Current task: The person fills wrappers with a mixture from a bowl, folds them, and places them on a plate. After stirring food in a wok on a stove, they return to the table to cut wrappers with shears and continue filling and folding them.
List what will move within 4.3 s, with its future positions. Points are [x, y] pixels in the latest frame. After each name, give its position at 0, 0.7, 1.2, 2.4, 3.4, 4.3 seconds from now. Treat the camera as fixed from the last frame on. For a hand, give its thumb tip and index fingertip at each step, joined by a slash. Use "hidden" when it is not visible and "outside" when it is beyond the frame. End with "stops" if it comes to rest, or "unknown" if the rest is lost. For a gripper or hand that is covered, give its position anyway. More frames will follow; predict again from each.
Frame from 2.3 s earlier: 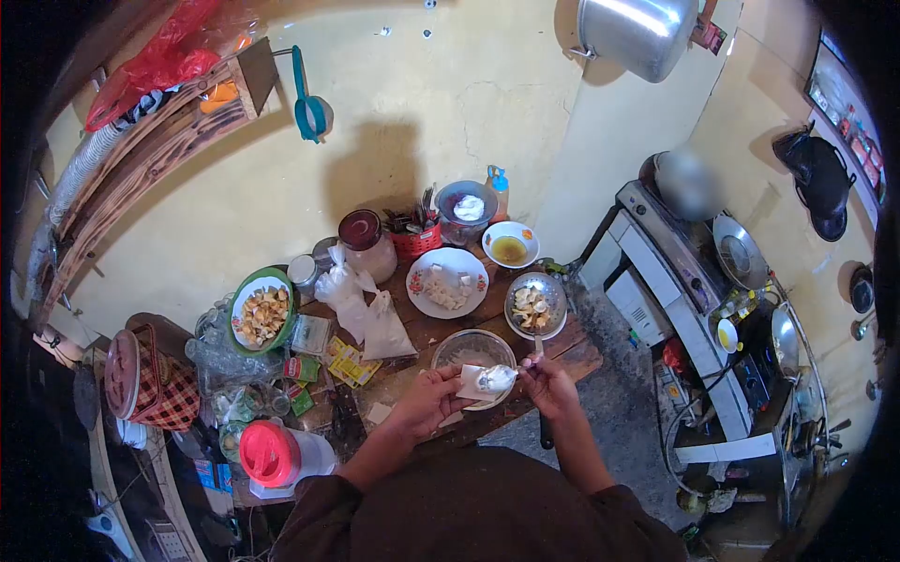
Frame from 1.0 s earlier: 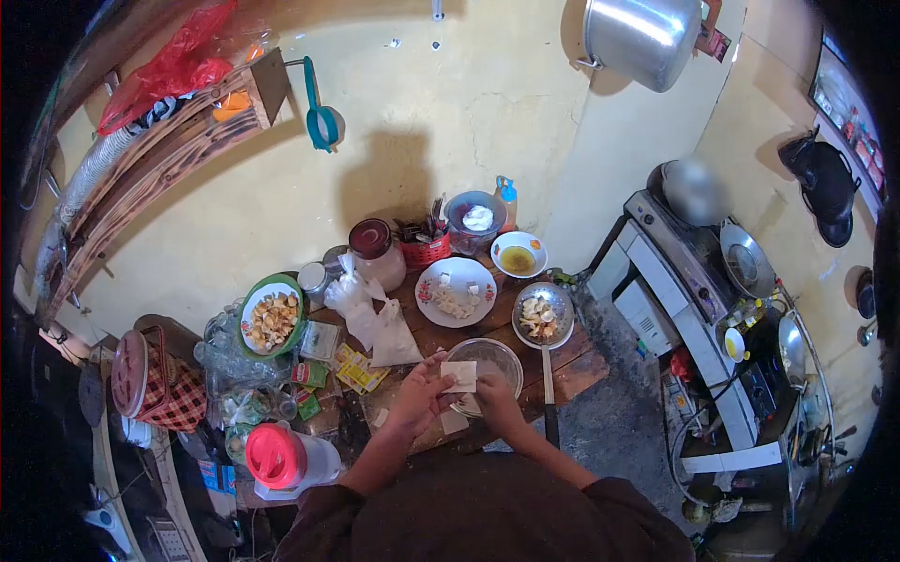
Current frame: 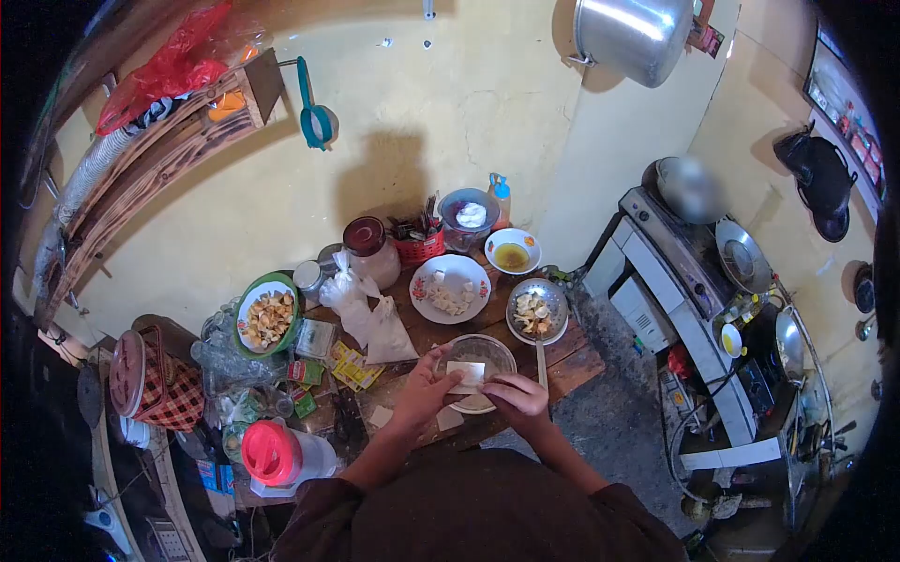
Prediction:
square dumpling wrapper: [465, 377] [474, 382] [490, 381] [493, 385] [487, 369] [427, 279]
left hand: [455, 373]/[450, 349] [461, 378]/[454, 347] [457, 395]/[459, 361] [482, 391]/[474, 370] [483, 371]/[479, 351] [425, 278]/[422, 270]
right hand: [489, 395]/[487, 386] [498, 395]/[498, 390] [508, 393]/[510, 383] [502, 391]/[527, 363] [493, 376]/[502, 356] [482, 378]/[488, 362]

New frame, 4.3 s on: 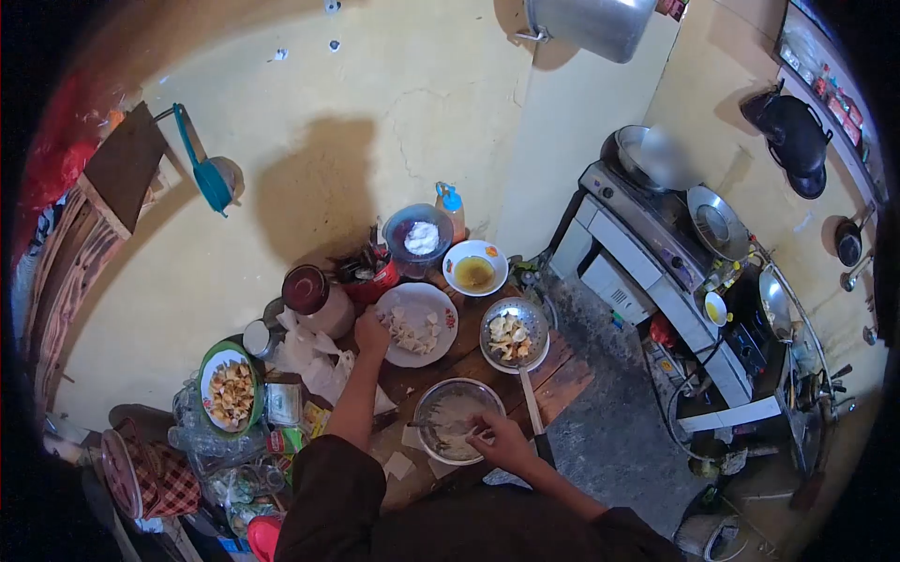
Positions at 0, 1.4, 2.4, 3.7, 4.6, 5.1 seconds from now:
metal spoon: [426, 426] [464, 443] [442, 445] [468, 451] [476, 442] [495, 427]
square dumpling wrapper: hidden [376, 477] [401, 445] [427, 438] [422, 435] [444, 445]
left hand: [383, 322]/[377, 313] [371, 474]/[365, 469] [392, 441]/[395, 435] [420, 430]/[429, 421] [411, 429]/[420, 422] [427, 438]/[436, 428]
right hand: [470, 439]/[472, 419] [482, 448]/[476, 446] [450, 448]/[449, 445] [476, 446]/[477, 451] [478, 438]/[481, 439] [524, 420]/[527, 421]

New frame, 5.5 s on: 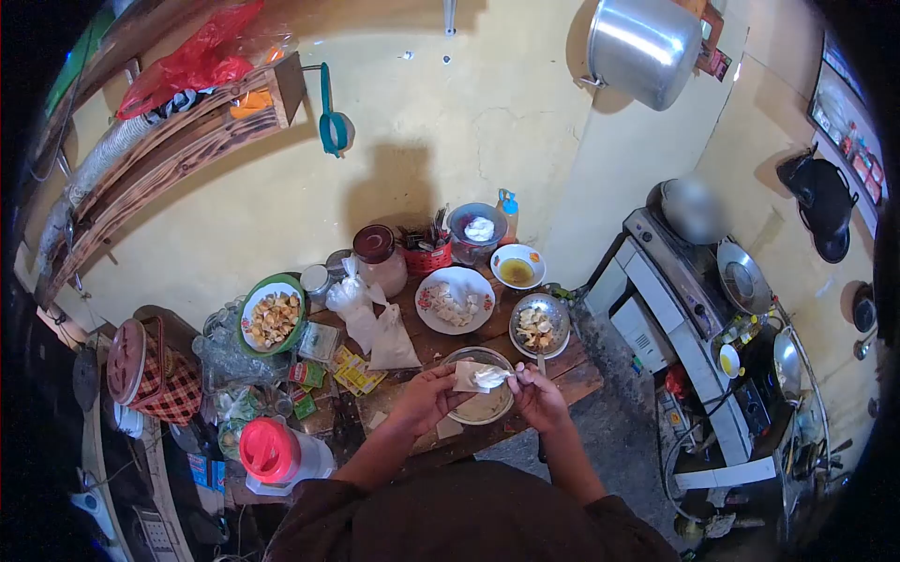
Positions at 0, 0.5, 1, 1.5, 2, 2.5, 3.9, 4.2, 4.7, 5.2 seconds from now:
metal spoon: [506, 375] [506, 375] [503, 373] [466, 422] stops
square dumpling wrapper: [471, 377] [463, 383] [432, 366] [436, 379] [481, 395] [489, 392] [500, 391] [505, 382] [464, 283] [464, 274]
left hand: [454, 376]/[469, 367] [447, 383]/[460, 374] [417, 370]/[422, 349] [422, 379]/[422, 355] [467, 394]/[473, 368] [466, 405]/[470, 393] [496, 393]/[489, 376] [501, 384]/[497, 369] [465, 291]/[462, 282] [467, 284]/[466, 276]
right hand: [529, 372]/[532, 372] [527, 370]/[531, 364] [513, 375]/[511, 373] [476, 417]/[469, 404] [501, 407]/[501, 400] [509, 401]/[508, 392] [508, 394]/[514, 381] [508, 388]/[515, 376] [510, 395]/[517, 374] [502, 394]/[503, 379]

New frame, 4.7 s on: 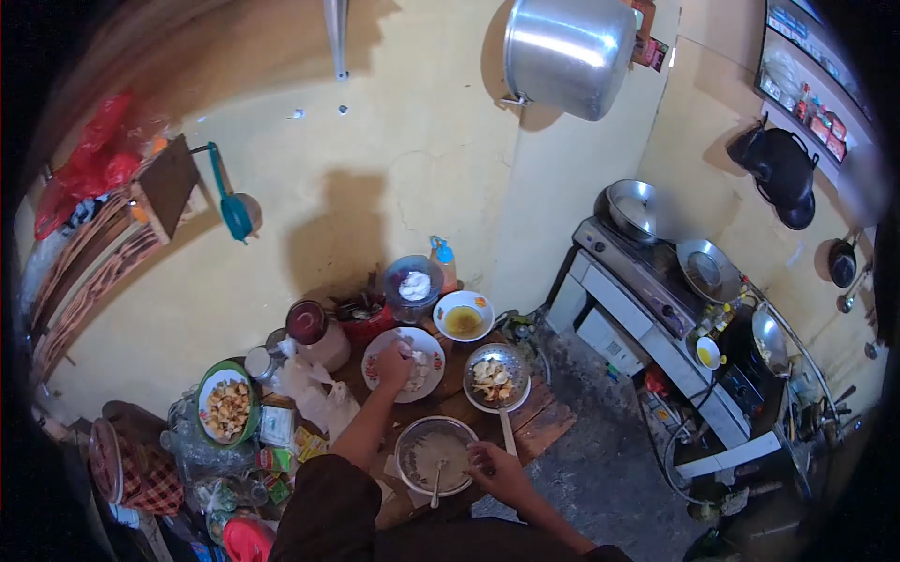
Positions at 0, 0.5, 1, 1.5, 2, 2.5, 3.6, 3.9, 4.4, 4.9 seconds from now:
metal spoon: [437, 483] [437, 483] [437, 483] [444, 458] [449, 453] [436, 474] [464, 446] [465, 451] [472, 447] [435, 480]
square dumpling wrapper: [353, 504] [353, 504] [353, 504] [353, 504] [349, 488] [402, 466] [411, 468] [408, 470] [392, 467] [364, 461]
left hand: [409, 358]/[404, 349] [411, 347]/[408, 339] [367, 485]/[360, 470] [353, 499]/[348, 492] [353, 489]/[346, 484] [393, 461]/[401, 462] [400, 468]/[412, 453] [394, 470]/[409, 459] [382, 472]/[395, 461] [351, 460]/[362, 445]
right hand: [471, 470]/[475, 448] [463, 468]/[462, 452] [448, 483]/[434, 478] [450, 473]/[442, 467] [449, 464]/[451, 459] [432, 481]/[436, 477] [494, 441]/[486, 444] [489, 448]/[483, 446] [500, 442]/[494, 443] [434, 494]/[431, 482]

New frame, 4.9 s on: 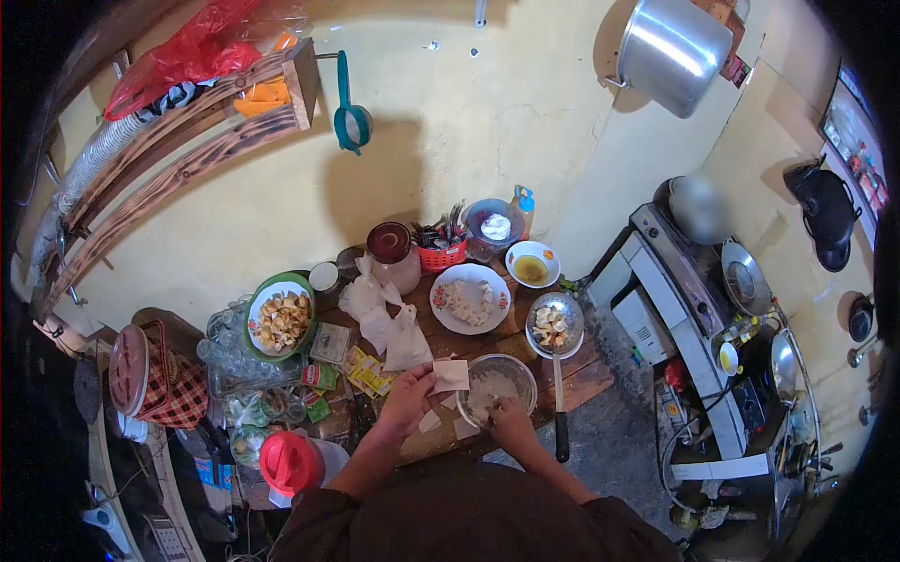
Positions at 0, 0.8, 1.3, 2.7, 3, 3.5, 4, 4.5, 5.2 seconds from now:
metal spoon: [485, 413] [484, 422] [484, 422] [484, 422] [484, 422] [484, 422] [484, 422] [504, 384] [505, 402]
square dumpling wrapper: [451, 375] [495, 396] [492, 404] [504, 375] [494, 335] [463, 273] hidden hidden hidden
left hand: [436, 374]/[447, 361] [472, 395]/[481, 374] [468, 411]/[476, 401] [500, 376]/[495, 357] [489, 336]/[487, 321] [464, 278]/[462, 271] [454, 306]/[450, 297] [420, 422]/[415, 410] [424, 407]/[418, 402]
right hand: [489, 423]/[489, 411] [510, 409]/[513, 399] [507, 418]/[508, 406] [508, 382]/[516, 371] [511, 381]/[523, 366] [503, 402]/[507, 391] [492, 414]/[486, 407] [509, 390]/[506, 384] [514, 401]/[514, 400]

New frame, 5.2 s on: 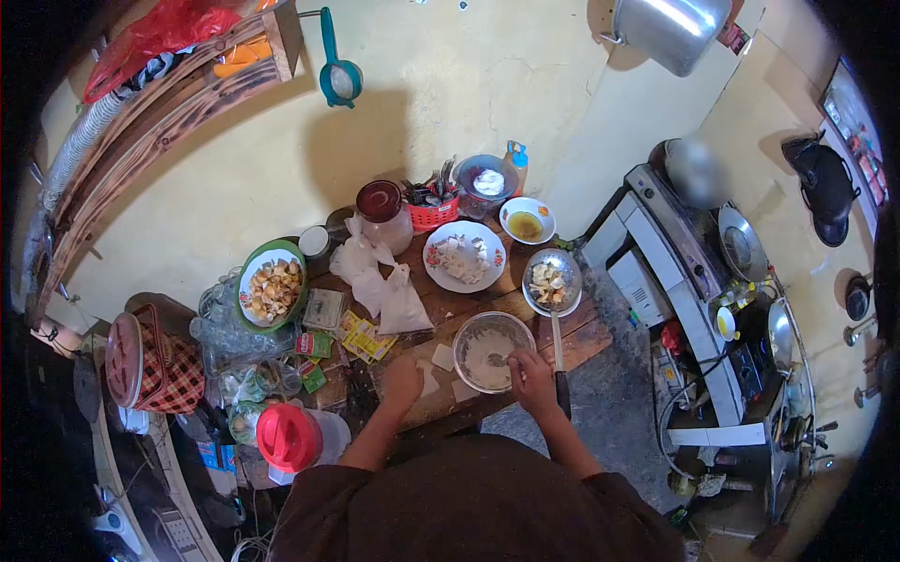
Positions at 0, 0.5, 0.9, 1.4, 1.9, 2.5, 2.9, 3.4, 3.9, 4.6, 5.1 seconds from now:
metal spoon: [505, 361] [491, 372] [487, 374] [485, 373] [481, 369] [519, 348] [522, 349] [513, 351] [502, 360] hidden hidden
square dumpling wrapper: [426, 377] [448, 354] [455, 357] [458, 358] [459, 359] [463, 344] [492, 353] [482, 358] [443, 347] [482, 370] [493, 367]
left hand: [421, 369]/[415, 365] [452, 353]/[457, 358] [455, 355]/[459, 360] [459, 356]/[463, 359] [459, 356]/[463, 356] [455, 347]/[459, 348] [479, 356]/[489, 349] [468, 362]/[480, 355] [428, 348]/[440, 340] [468, 361]/[481, 353] [468, 376]/[472, 365]
right hand: [514, 360]/[514, 359] [496, 377]/[497, 374] [494, 375]/[494, 376] [499, 367]/[500, 370] [499, 364]/[497, 368] [562, 344]/[552, 344] [553, 345]/[548, 342] [539, 345]/[535, 345] [510, 358]/[511, 353] [500, 382]/[500, 375] [513, 383]/[513, 371]

